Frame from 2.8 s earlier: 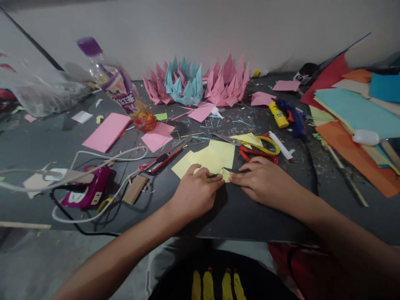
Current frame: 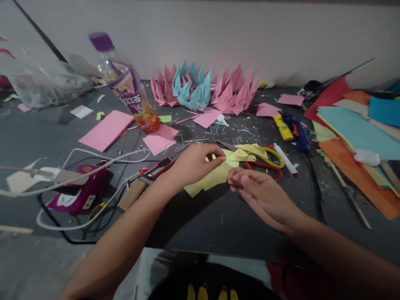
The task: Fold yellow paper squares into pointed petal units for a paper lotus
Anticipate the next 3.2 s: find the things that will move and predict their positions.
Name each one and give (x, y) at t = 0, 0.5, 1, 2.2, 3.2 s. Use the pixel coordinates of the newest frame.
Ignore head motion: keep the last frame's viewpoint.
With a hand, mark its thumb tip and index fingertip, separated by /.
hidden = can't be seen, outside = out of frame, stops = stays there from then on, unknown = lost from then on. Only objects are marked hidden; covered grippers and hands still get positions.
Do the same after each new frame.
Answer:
left hand: (224, 159)/(224, 161) (229, 164)/(230, 169) (228, 166)/(230, 169) (229, 167)/(231, 171) (213, 160)/(212, 158)
right hand: (240, 180)/(230, 185) (242, 180)/(233, 178) (241, 190)/(239, 186) (243, 186)/(239, 191) (280, 239)/(286, 251)

